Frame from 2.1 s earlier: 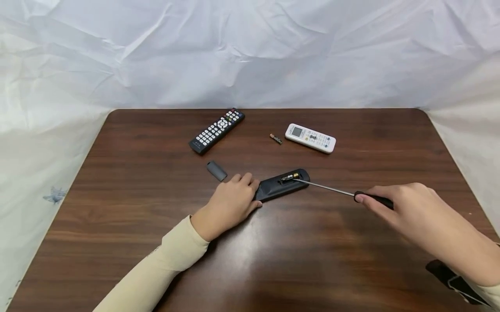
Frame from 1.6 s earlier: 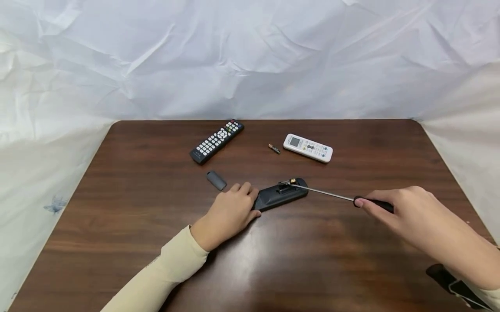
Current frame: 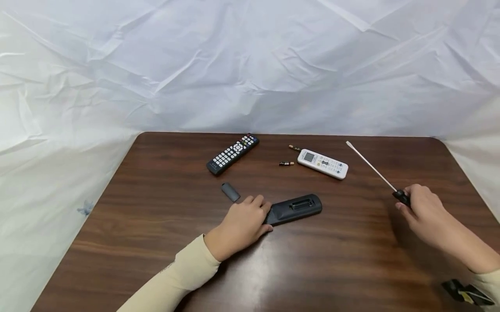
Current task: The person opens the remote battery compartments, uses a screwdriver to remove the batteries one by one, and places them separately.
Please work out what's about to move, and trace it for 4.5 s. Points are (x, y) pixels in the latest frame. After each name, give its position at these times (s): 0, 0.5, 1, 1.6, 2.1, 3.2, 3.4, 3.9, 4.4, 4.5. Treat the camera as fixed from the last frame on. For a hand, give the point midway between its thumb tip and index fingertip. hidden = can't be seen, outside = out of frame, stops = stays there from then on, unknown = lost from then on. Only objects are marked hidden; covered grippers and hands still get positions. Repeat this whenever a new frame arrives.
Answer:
screwdriver with black and yellow handle: (397, 193) (391, 186) (386, 186) stops
black remote with open battery compartment: (281, 211) (282, 210) (281, 212) (281, 208) (283, 205) (293, 201) (292, 198) (278, 185) (266, 173) (266, 172)
left hand: (274, 219) (274, 217) (273, 218) (273, 215) (284, 204) (299, 207) (298, 202) (281, 187) (265, 172) (265, 173)
right hand: (407, 203) (399, 195) unknown

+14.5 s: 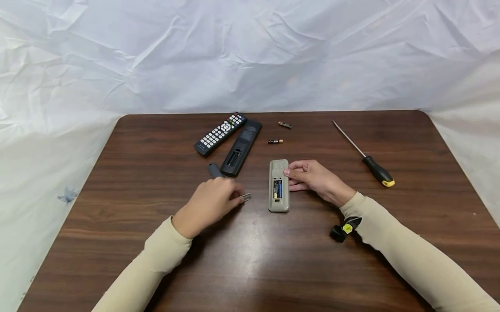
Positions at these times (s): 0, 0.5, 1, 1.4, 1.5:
grey battery cover with white label: (245, 198) (200, 173) hidden hidden hidden
left hand: (244, 200) (198, 177) (188, 173) (205, 168) (209, 167)

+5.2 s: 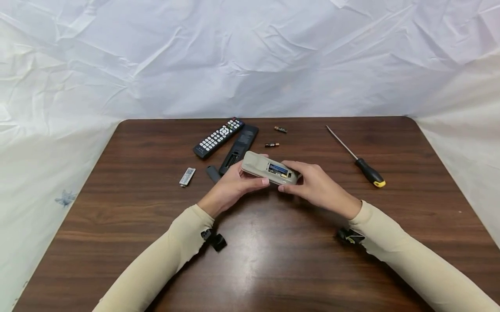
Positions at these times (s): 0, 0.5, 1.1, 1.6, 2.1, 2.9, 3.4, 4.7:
screwdriver with black and yellow handle: (359, 162) (359, 162) (360, 162) (358, 162) (359, 157) (345, 180) (343, 186) (338, 181)
white remote with grey back: (270, 169) (263, 175) (259, 174) (261, 179) (264, 179) stops
left hand: (269, 168) (267, 175) (262, 173) (257, 179) (258, 181) (259, 181) stops
right hand: (280, 177) (302, 168) (368, 168) (368, 170) (368, 162) (354, 185) (352, 192) (344, 182)

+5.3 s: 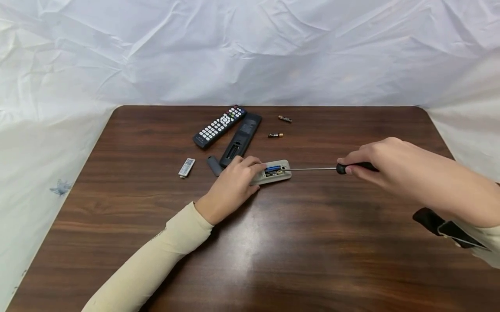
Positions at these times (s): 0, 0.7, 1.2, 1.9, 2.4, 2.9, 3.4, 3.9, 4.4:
screwdriver with black and yellow handle: (341, 168) (329, 157) (323, 169) (323, 162) (330, 180) (331, 171) (330, 171) (339, 168) (341, 172)
right hand: (349, 169) (332, 158) (333, 174) (331, 165) (337, 184) (348, 174) stops

